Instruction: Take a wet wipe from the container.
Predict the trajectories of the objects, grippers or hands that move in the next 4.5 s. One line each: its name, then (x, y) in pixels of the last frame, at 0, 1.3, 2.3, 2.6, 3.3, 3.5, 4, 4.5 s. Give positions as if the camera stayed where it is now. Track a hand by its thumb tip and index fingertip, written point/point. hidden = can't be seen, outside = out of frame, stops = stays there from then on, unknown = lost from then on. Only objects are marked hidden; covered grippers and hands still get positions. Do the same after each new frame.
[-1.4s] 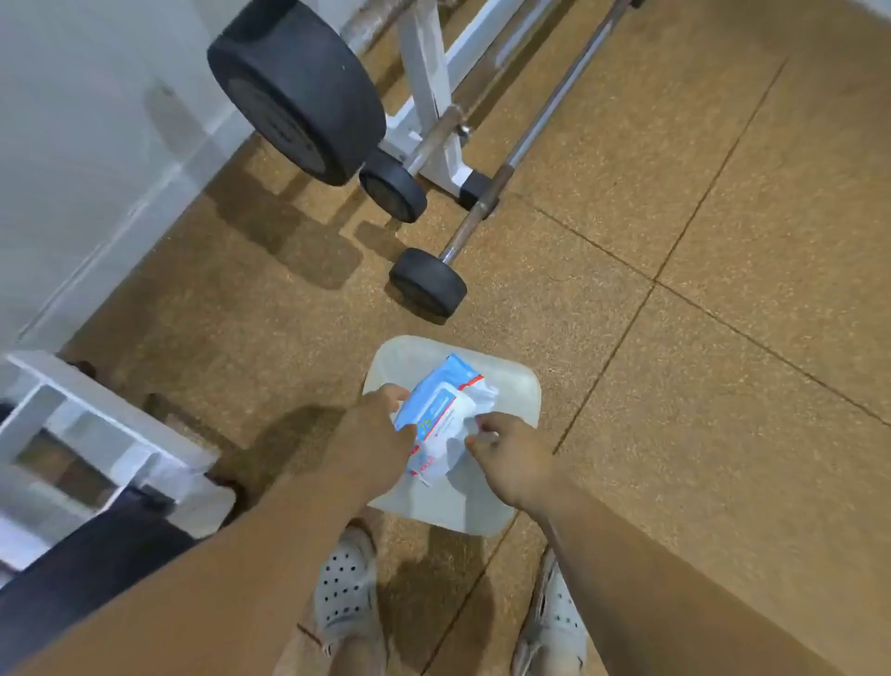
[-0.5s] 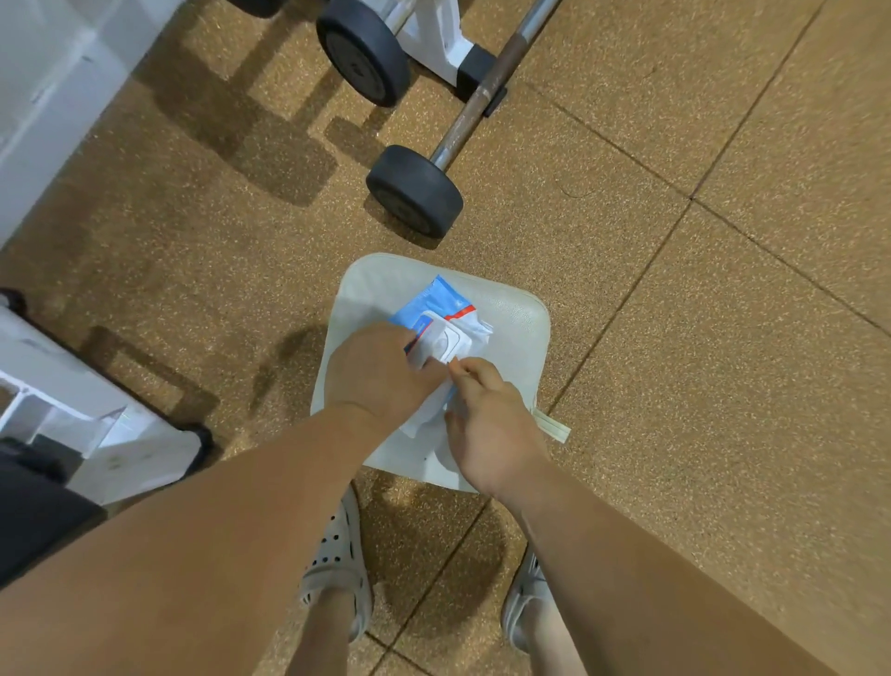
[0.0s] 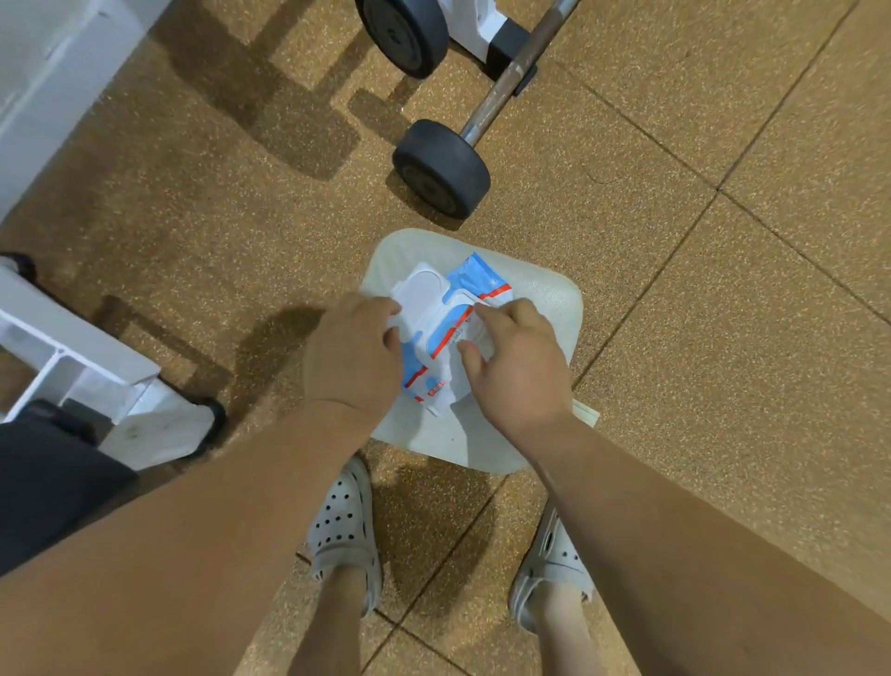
blue and white wet wipe pack: (451, 332) (452, 328) (453, 330) (453, 333) (454, 330) (458, 326) (454, 338) (468, 314)
white wet wipe: hidden hidden (458, 338) (479, 320) (531, 294) (562, 321) (552, 374) hidden
left hand: (389, 329)/(391, 309) (405, 419)/(428, 351) (412, 415)/(431, 349) (413, 414)/(432, 347) (415, 421)/(433, 346) (427, 412)/(439, 342) (433, 340)/(388, 286) unknown
right hand: (464, 345)/(475, 312) (475, 356)/(468, 352) (465, 335)/(464, 332) (493, 283)/(489, 293) (574, 279)/(557, 285) (602, 283)/(591, 298) (567, 336)/(561, 354) unknown

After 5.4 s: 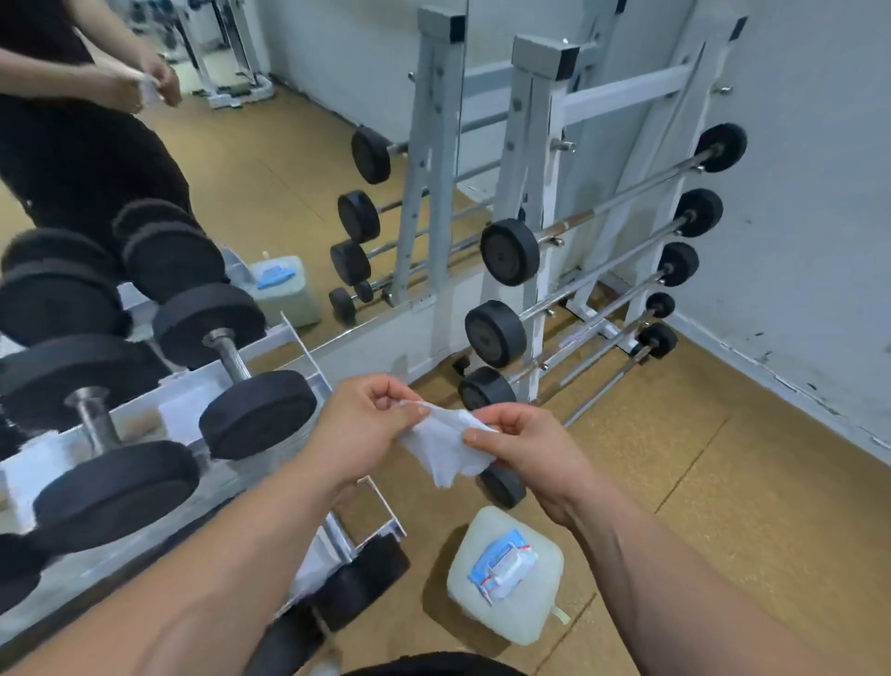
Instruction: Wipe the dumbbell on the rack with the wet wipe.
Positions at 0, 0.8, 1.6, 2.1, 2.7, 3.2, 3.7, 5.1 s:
white wet wipe: (445, 440) (220, 362) (237, 358) (233, 358) (232, 361) (223, 362) (228, 363) (221, 354)
left hand: (422, 407)/(421, 412) (182, 359)/(174, 364) (215, 370)/(217, 385) (216, 369)/(221, 385) stops
right hand: (465, 435)/(463, 427) (241, 327)/(235, 330) (248, 364)/(226, 363) (231, 361)/(219, 353) (234, 363)/(221, 357) (228, 365)/(219, 358) stops

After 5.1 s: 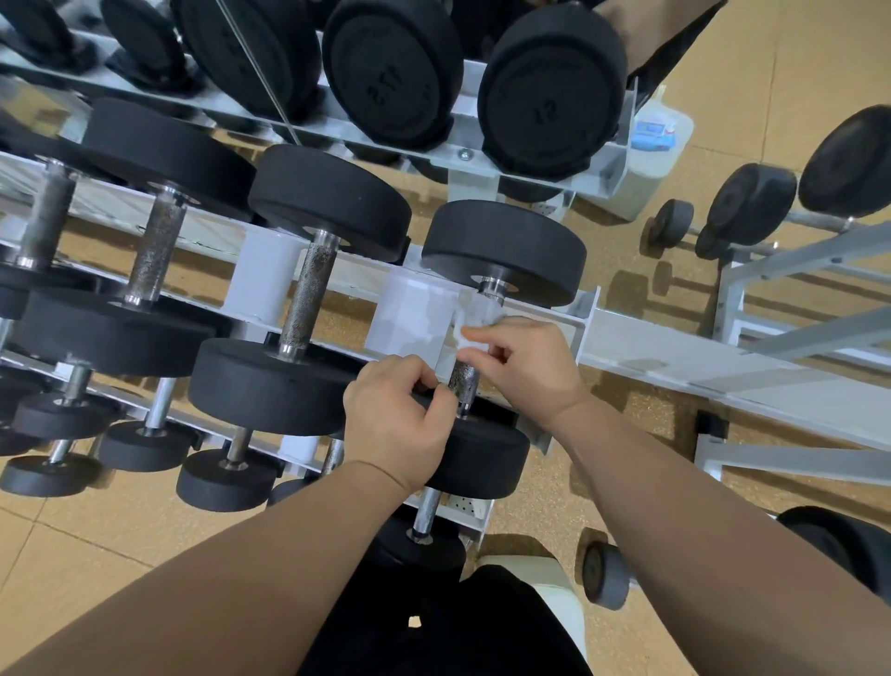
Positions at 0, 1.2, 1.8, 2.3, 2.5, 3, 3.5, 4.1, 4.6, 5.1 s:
white wet wipe: (475, 321) (458, 351) (479, 291) (476, 292) (459, 363) (458, 362) (445, 367) (460, 341) (468, 315) (474, 300)
left hand: (439, 384)/(434, 401) (440, 385)/(434, 398) (439, 386)/(436, 399) (436, 382)/(431, 400) (431, 381)/(418, 387) (409, 446)/(407, 409) (407, 457)/(408, 408) (407, 452)/(410, 403) stops
right hand: (460, 350)/(461, 327) (459, 356)/(453, 348) (485, 303)/(480, 290) (474, 313)/(470, 300) (465, 385)/(450, 369) (452, 362)/(453, 350) (445, 374)/(452, 371) (457, 342)/(466, 347) (472, 321)/(480, 325) (472, 316)/(469, 307)

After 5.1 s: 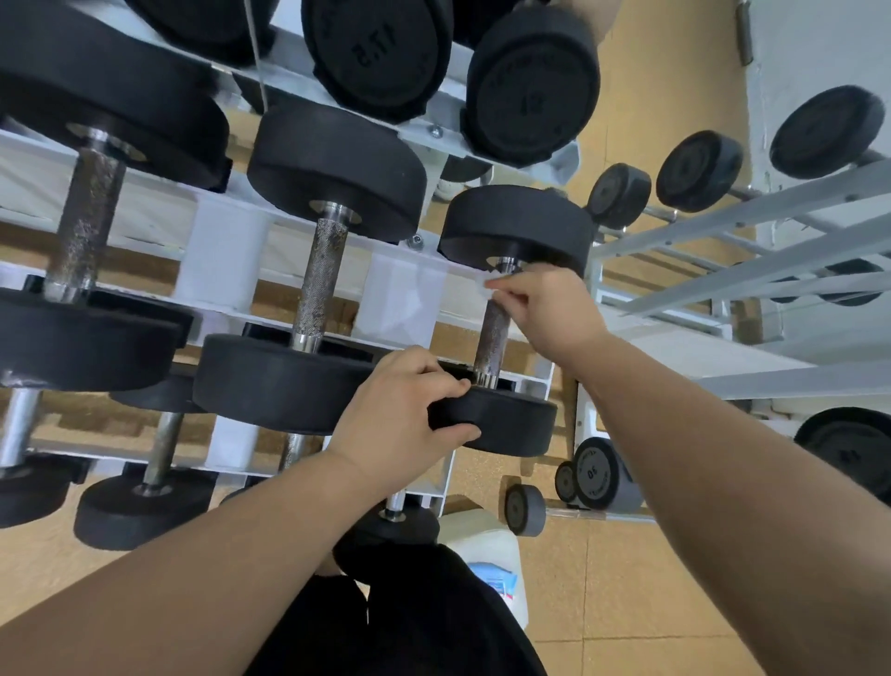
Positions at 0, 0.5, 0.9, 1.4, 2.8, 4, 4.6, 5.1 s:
white wet wipe: (497, 280) (495, 330) (504, 340) (507, 326) (504, 339) (511, 272) (486, 340) (464, 328)
left hand: (475, 425)/(465, 382) (499, 341)/(481, 375) (473, 352)/(470, 380) (486, 352)/(469, 377) (472, 354)/(467, 373) (466, 356)/(466, 376) (478, 348)/(478, 374) (329, 316)/(314, 332)
right hand: (498, 295)/(490, 286) (497, 329)/(496, 329) (504, 351)/(510, 351) (496, 341)/(519, 341) (498, 355)/(505, 354) (512, 277)/(511, 270) (487, 348)/(493, 348) (434, 319)/(455, 329)

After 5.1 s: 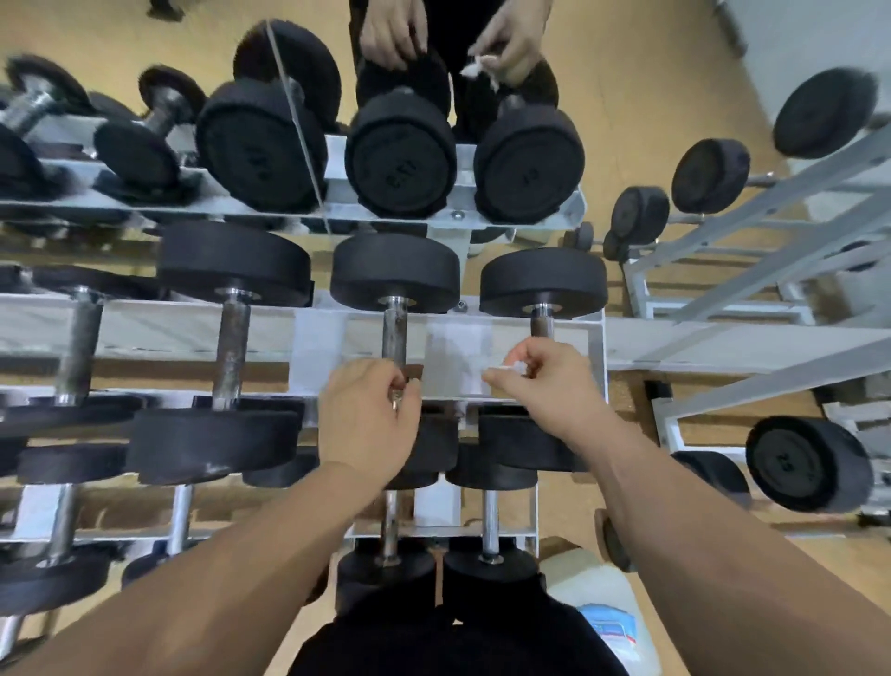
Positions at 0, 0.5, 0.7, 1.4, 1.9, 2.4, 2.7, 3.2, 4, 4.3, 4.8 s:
white wet wipe: (512, 369) (379, 347) (379, 339) (377, 388) (373, 386) (369, 380) (364, 378) (374, 380) (390, 344) (405, 335) (397, 328)
left hand: (407, 382)/(398, 396) (363, 394)/(362, 404) (360, 392)/(365, 405) (346, 387)/(358, 399) (340, 395)/(349, 394) (342, 397)/(350, 394) (344, 397)/(352, 395) (345, 399)/(354, 399) (358, 386)/(362, 394) (373, 379)/(364, 401) (369, 381)/(366, 407)
right hand: (487, 368)/(506, 372) (389, 344)/(380, 334) (383, 334)/(381, 322) (385, 383)/(376, 375) (381, 383)/(374, 378) (376, 366)/(382, 369) (374, 372)/(371, 373) (378, 375)/(375, 369) (389, 347)/(392, 337) (405, 333)/(410, 332) (399, 325)/(403, 335)

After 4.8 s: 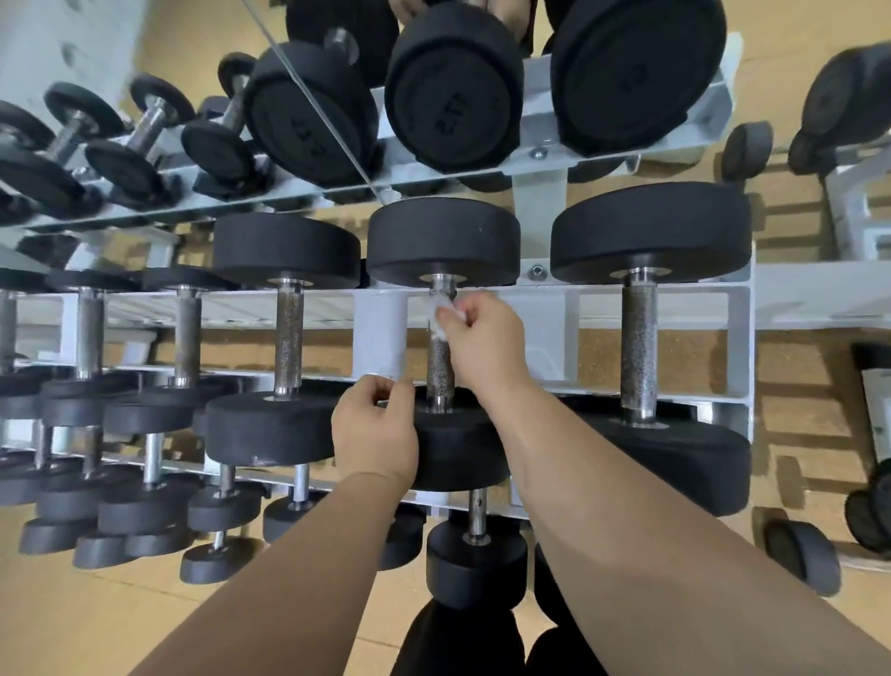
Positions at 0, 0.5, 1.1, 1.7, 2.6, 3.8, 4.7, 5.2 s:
white wet wipe: (443, 312) (448, 315) (448, 294) (443, 333) (439, 308) (422, 346) (423, 367) (415, 371)
left hand: (401, 379)/(401, 407) (395, 373)/(396, 411) (393, 368)/(393, 413) (393, 371)/(391, 417) (393, 373)/(393, 416) (404, 374)/(409, 403) (378, 456)/(388, 408) (375, 454)/(386, 408)
right hand: (445, 309)/(450, 319) (448, 310)/(456, 324) (445, 290)/(452, 304) (439, 329)/(451, 334) (433, 304)/(446, 310) (422, 342)/(421, 335) (417, 373)/(424, 359) (416, 367)/(433, 371)

